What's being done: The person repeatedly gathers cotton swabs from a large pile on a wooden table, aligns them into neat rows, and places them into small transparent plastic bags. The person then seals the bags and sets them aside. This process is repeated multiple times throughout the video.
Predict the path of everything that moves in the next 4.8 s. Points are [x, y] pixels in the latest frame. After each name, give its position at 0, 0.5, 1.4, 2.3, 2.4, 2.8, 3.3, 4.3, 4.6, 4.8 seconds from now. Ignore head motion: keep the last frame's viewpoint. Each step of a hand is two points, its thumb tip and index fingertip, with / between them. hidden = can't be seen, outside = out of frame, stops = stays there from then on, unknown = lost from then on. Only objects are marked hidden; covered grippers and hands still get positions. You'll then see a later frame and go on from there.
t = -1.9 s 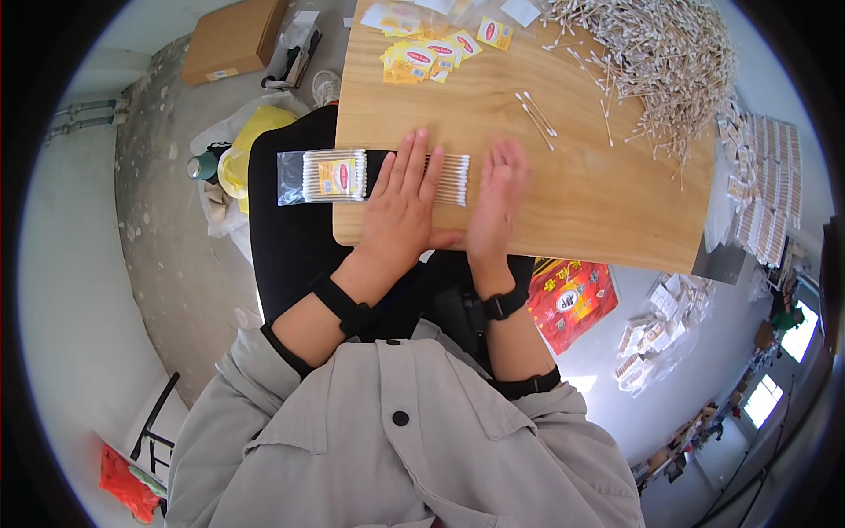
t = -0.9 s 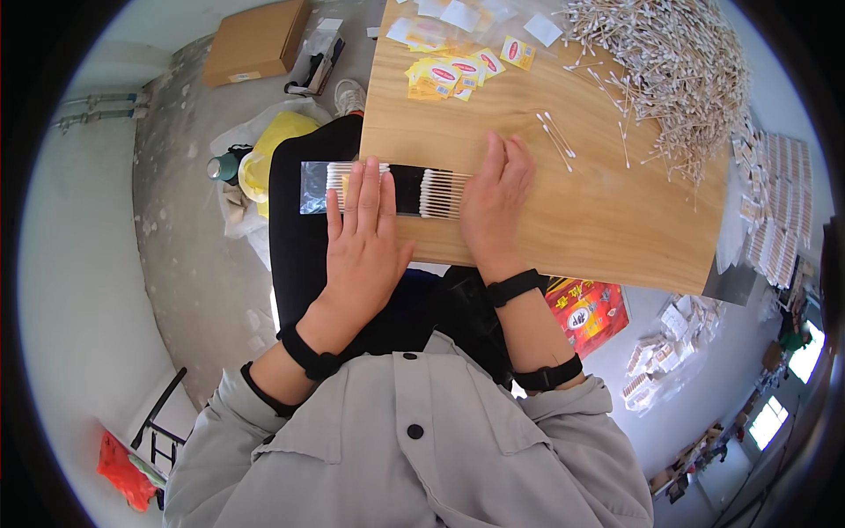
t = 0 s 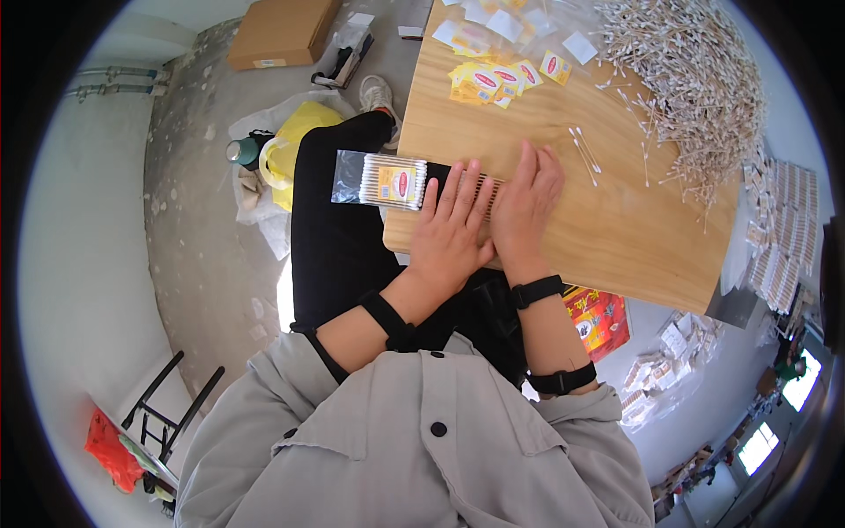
clear labelled bag of cotton swabs: [382, 180] [382, 180] [382, 180] [382, 180] [382, 180] [382, 180] [382, 178] [390, 181] [387, 181] [361, 176]
neat row of cotton swabs: [483, 198] [490, 200] [489, 201] [478, 196] [476, 195] [474, 195] [463, 193] [450, 190] stops
right hand: [511, 180]/[526, 141] [542, 192]/[541, 164] [533, 170]/[537, 164] [514, 174]/[535, 145] [507, 170]/[523, 139] [505, 169]/[519, 135] [501, 161]/[511, 135] [488, 159]/[494, 130] stops

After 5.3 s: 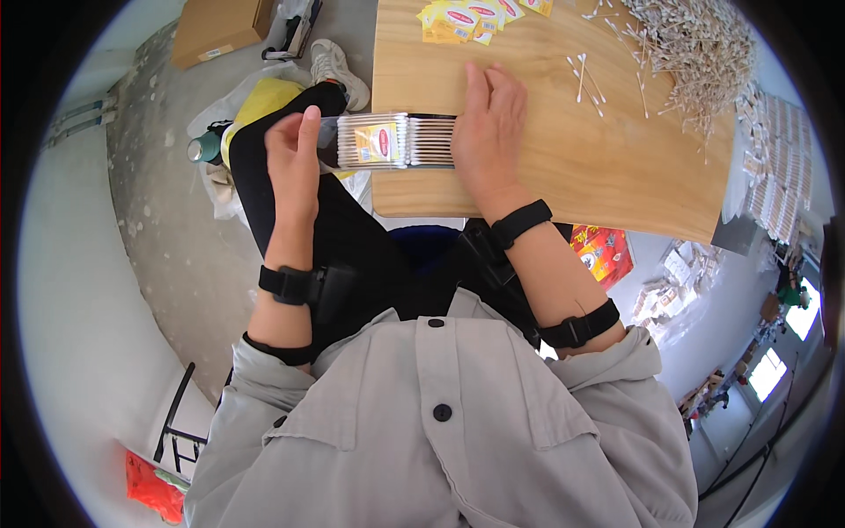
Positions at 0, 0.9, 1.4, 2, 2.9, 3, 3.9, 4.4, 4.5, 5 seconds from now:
single cotton swab: [643, 95] [643, 95] [643, 95] [643, 94] [642, 91] [635, 90] [546, 97] hidden hidden hidden
single cotton swab: hidden hidden hidden hidden [612, 36] [612, 36] [653, 51] [622, 66] stops
left hand: [320, 112]/[303, 113] [333, 108]/[350, 122] [338, 110]/[354, 121] [333, 118]/[349, 128] [544, 173]/[554, 118] [544, 175]/[554, 119] [555, 175]/[554, 111] [551, 175]/[553, 114] stops
right hand: [469, 100]/[471, 68] [482, 108]/[489, 80] [449, 119]/[453, 89] [398, 130]/[418, 97] [628, 108]/[637, 106] [625, 107]/[633, 105] [627, 66]/[635, 57] [621, 61]/[626, 54] [600, 67]/[601, 57] [594, 68]/[594, 58]

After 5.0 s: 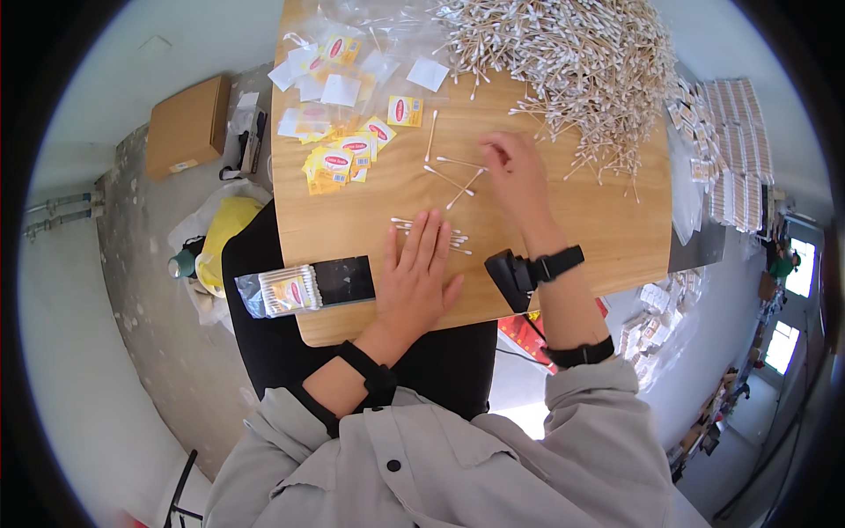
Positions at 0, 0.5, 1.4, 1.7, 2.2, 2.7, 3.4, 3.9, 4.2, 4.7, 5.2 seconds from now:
loose bunch of cotton swabs: [433, 234] [438, 237] [443, 236] [448, 234] [449, 232] [448, 230] [451, 236] [448, 233] [447, 225] stops
single cotton swab: [461, 162] [474, 200] hidden hidden hidden hidden hidden hidden hidden hidden hidden
single cotton swab: [432, 136] [432, 136] [448, 166] [474, 213] hidden hidden hidden hidden hidden hidden hidden
single cotton swab: hidden [537, 160] [537, 160] [537, 160] [471, 178] [462, 189] hidden hidden hidden hidden hidden
left hand: [455, 277]/[445, 223] [456, 279]/[442, 222] [458, 278]/[452, 227] [455, 277]/[437, 208] [455, 281]/[442, 203] [457, 280]/[444, 191] [460, 256]/[434, 167] [442, 259]/[450, 202] [446, 248]/[424, 182] [457, 270]/[440, 192] [456, 272]/[439, 194]
right hand: [485, 158]/[483, 148] [489, 213]/[494, 207] [460, 180]/[457, 170] [544, 186]/[556, 175] [486, 189]/[488, 184] [479, 196]/[481, 185] [487, 207]/[486, 203] [531, 212]/[526, 193] [511, 202]/[497, 175] [468, 243]/[474, 234] [486, 218]/[492, 210]

